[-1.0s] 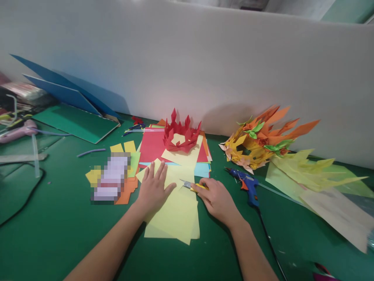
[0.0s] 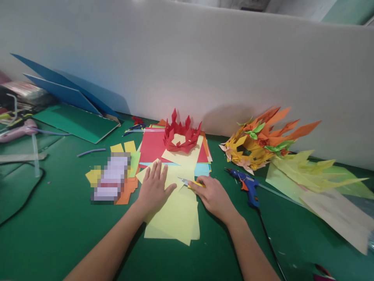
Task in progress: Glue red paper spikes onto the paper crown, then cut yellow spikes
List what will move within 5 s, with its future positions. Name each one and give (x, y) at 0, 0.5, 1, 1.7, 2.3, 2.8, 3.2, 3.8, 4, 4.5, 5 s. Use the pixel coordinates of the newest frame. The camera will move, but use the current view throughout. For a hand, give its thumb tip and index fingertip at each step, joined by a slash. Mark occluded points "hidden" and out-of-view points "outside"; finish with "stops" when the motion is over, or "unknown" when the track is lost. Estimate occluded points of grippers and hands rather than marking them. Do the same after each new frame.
yellow utility knife: (196, 185) (195, 182) (189, 178) (182, 170) (175, 164) (179, 164) (186, 186) (191, 194) (192, 194) (195, 196) (198, 195)
right hand: (196, 188)/(187, 183) (195, 184)/(186, 180) (188, 182)/(182, 176) (178, 172)/(173, 167) (175, 166)/(169, 162) (179, 168)/(173, 162) (190, 191)/(184, 177) (195, 199)/(186, 188) (196, 200)/(186, 188) (198, 199)/(190, 182) (200, 198)/(192, 183)

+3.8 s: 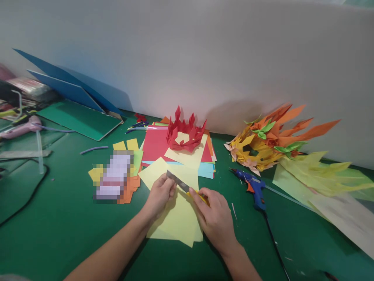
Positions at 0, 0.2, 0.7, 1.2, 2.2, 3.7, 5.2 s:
yellow utility knife: (195, 194) (196, 195) (198, 196) (202, 196) (199, 199) (211, 205) (216, 193)
left hand: (175, 181)/(173, 184) (177, 182)/(175, 185) (175, 177)/(172, 181) (183, 181)/(177, 180) (180, 180)/(175, 184) (172, 186)/(174, 193) (166, 158)/(166, 161)
right hand: (198, 200)/(189, 188) (200, 201)/(190, 188) (202, 200)/(194, 182) (204, 199)/(196, 183) (203, 203)/(194, 188) (214, 208)/(196, 195) (220, 196)/(213, 182)

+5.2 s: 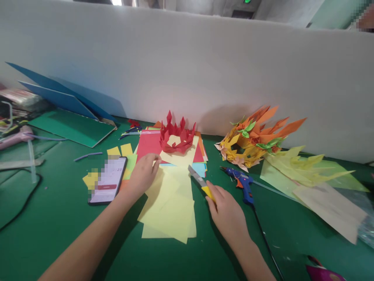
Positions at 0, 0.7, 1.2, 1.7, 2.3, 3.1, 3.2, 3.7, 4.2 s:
large pale yellow paper sheet: (174, 199) (174, 199) (174, 199) (174, 199) (177, 198) (163, 191) (165, 193) (174, 181) (175, 203)
small folded pale yellow paper: (158, 183) (158, 183) (158, 183) (158, 183) (162, 191) hidden hidden hidden hidden
left hand: (159, 161)/(159, 164) (124, 179)/(123, 193) unknown
right hand: (211, 194)/(204, 182) (187, 186)/(184, 175) (188, 183)/(186, 171) (184, 178)/(183, 171) (187, 175)/(183, 173) (187, 202)/(179, 211) (188, 200)/(182, 206) (193, 178)/(192, 181) (190, 182)/(192, 177)

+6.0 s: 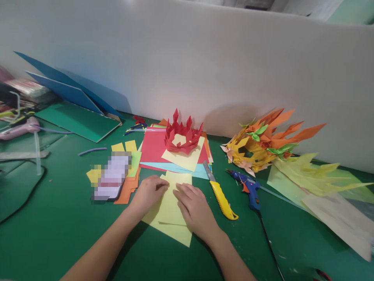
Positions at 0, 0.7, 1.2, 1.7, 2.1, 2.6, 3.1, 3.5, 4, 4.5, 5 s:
yellow utility knife: (219, 194) (219, 194) (219, 194) (219, 194) (219, 194) (219, 194) (219, 194) (217, 192) (211, 198) (213, 205) (211, 214)
large pale yellow paper sheet: (176, 197) (176, 197) (177, 198) (178, 197) (177, 198) (177, 198) (175, 197) (164, 194) (163, 181) (161, 179) (164, 194)
left hand: (165, 186)/(169, 188) (164, 185)/(169, 192) (166, 186)/(170, 187) (168, 190)/(170, 190) (164, 188)/(170, 191) (172, 196)/(169, 190) (172, 192)/(169, 189) (162, 182)/(163, 183) (154, 178)/(153, 173) (151, 176)/(149, 173) (157, 193)/(154, 189)
right hand: (180, 200)/(171, 192) (179, 201)/(186, 178) (179, 201)/(187, 178) (179, 200)/(185, 179) (187, 192)/(186, 183) (188, 198)/(186, 184) (185, 228)/(186, 185) (207, 195)/(210, 177) (217, 202)/(207, 189) (220, 208)/(206, 195) (217, 217)/(202, 207)

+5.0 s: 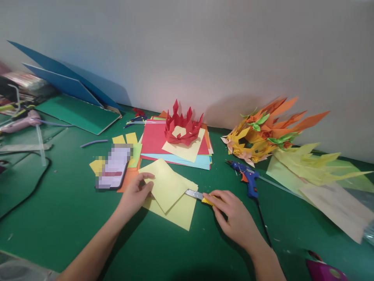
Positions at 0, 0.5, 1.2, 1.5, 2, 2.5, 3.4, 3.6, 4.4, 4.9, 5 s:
yellow utility knife: (209, 201) (207, 202) (206, 200) (206, 199) (209, 197) (206, 194) (205, 190) (204, 190) (192, 179) (183, 168) (183, 168)
left hand: (157, 182)/(154, 179) (163, 181)/(164, 181) (186, 190)/(173, 168) stops
right hand: (215, 204)/(201, 195) (209, 205)/(198, 196) (208, 203)/(199, 195) (208, 203)/(199, 194) (211, 201)/(202, 193) (208, 198)/(199, 191) (206, 193)/(197, 187) (205, 192)/(195, 186) (192, 181)/(185, 175) (183, 172)/(177, 166) (183, 171)/(176, 165)

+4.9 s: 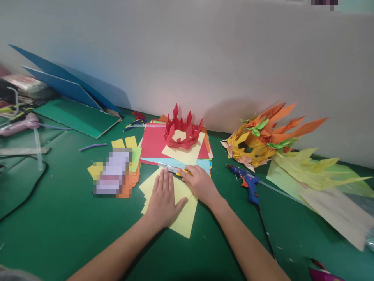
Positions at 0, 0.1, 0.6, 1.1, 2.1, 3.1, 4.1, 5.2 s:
yellow utility knife: (183, 173) (184, 173) (227, 187) (238, 192) (241, 192) (231, 187) (225, 184) (225, 193)
large pale yellow paper sheet: (165, 193) (165, 193) (165, 192) (167, 195) (169, 199) (173, 212) stops
stack of pale yellow paper pieces: (172, 208) (172, 208) (172, 208) (172, 208) (172, 208) (174, 215) (174, 218) (175, 221)
right hand: (183, 177)/(177, 170) (183, 176)/(177, 170) (221, 184)/(219, 185) (238, 198)/(232, 182) (237, 198)/(239, 178) (230, 191)/(229, 187) (221, 180)/(224, 184) (194, 200)/(194, 184)

